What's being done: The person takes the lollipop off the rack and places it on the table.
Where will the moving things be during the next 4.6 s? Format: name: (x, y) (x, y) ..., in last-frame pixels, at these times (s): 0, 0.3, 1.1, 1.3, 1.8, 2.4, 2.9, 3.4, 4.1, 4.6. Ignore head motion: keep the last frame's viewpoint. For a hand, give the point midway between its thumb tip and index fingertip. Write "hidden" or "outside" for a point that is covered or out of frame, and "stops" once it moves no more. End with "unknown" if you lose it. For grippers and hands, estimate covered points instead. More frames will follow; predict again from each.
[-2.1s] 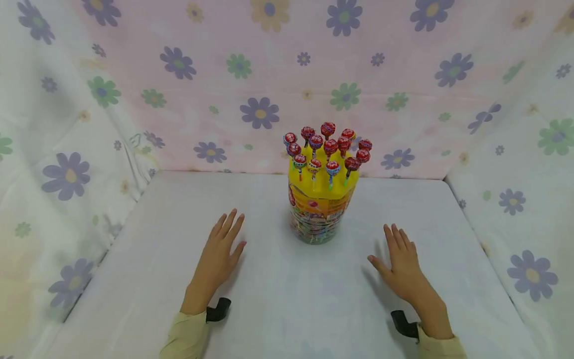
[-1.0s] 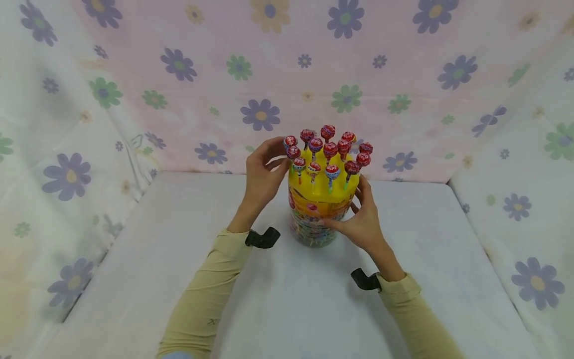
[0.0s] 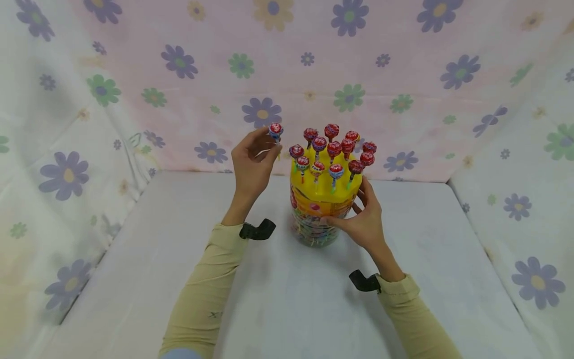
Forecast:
blue lollipop with yellow stick: (276, 131) (268, 155) (260, 196) stops
purple lollipop with green stick: (296, 153) (296, 153) (296, 153) (296, 153) (296, 153) (296, 153) (296, 153) (296, 153) (294, 149) (270, 154)
left hand: (271, 139) (262, 160) (255, 200) (255, 199) (256, 199) (252, 196) (260, 178) (281, 162) (287, 155) (274, 154)

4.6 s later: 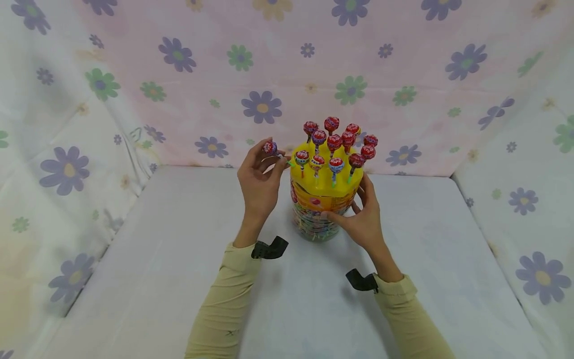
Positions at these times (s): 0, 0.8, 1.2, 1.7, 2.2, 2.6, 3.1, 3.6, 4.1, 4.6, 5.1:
purple lollipop with green stick: (270, 149) (255, 167) (250, 181) (250, 191) stops
left hand: (273, 149) (254, 172) (246, 187) (245, 197) (246, 198) (247, 195) (248, 195) (247, 188) (262, 176) (285, 165) (295, 163)

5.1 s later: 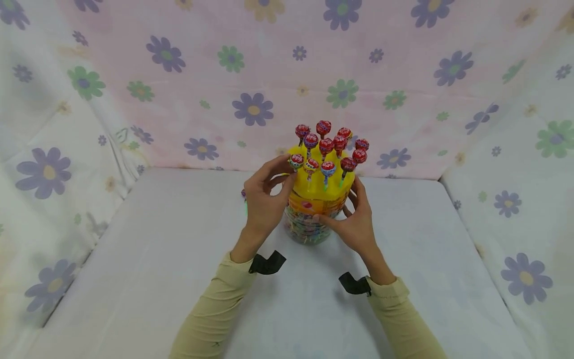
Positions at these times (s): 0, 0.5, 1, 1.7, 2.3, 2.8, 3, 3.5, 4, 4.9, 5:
green lollipop with red stick: (296, 162) (288, 156) (257, 163) (244, 187) (231, 197) (234, 195) stops
left hand: (287, 166) (282, 161) (254, 168) (238, 189) (225, 201) (228, 199) (228, 199) (232, 198) (232, 197) (263, 164) (270, 158)

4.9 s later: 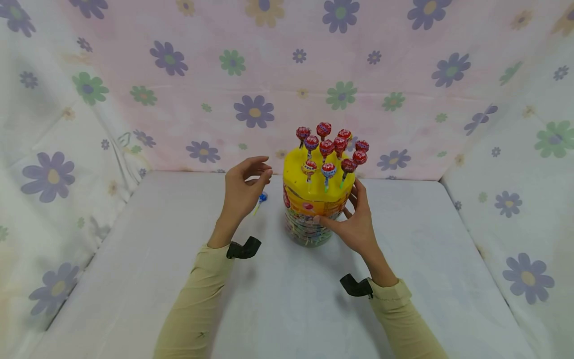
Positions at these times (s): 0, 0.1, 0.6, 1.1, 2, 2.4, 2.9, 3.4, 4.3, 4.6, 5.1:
dark red lollipop: (303, 134) (303, 134) (303, 134) (305, 134) (279, 138) (259, 154) (247, 170) (235, 186) (229, 197) stops
left hand: (264, 165) (271, 160) (291, 142) (297, 139) (273, 143) (254, 159) (241, 176) (230, 189) (224, 201) stops

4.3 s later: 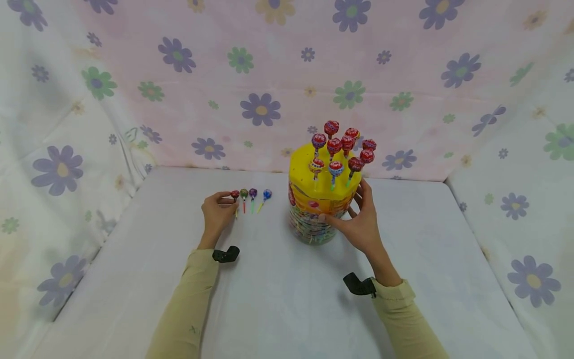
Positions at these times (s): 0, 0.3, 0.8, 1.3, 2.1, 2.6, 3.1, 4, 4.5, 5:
orange lollipop: (317, 166) (317, 166) (317, 166) (317, 166) (317, 166) (317, 166) (320, 164) (269, 169) (228, 182) (225, 191)
left hand: (229, 198) (228, 197) (228, 196) (230, 194) (278, 175) (305, 173) (311, 170) (262, 173) (223, 186) (219, 195)

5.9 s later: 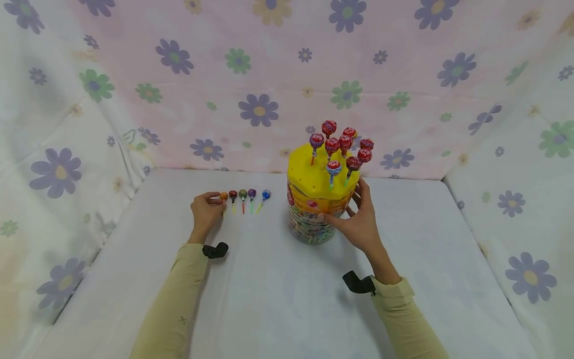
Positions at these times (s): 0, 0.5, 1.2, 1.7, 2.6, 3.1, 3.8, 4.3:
purple lollipop with red stick: (317, 141) (317, 141) (317, 141) (317, 141) (311, 133) (254, 151) (215, 185) (213, 194)
left hand: (217, 199) (217, 199) (224, 178) (274, 154) (305, 137) (252, 155) (211, 188) (208, 196)

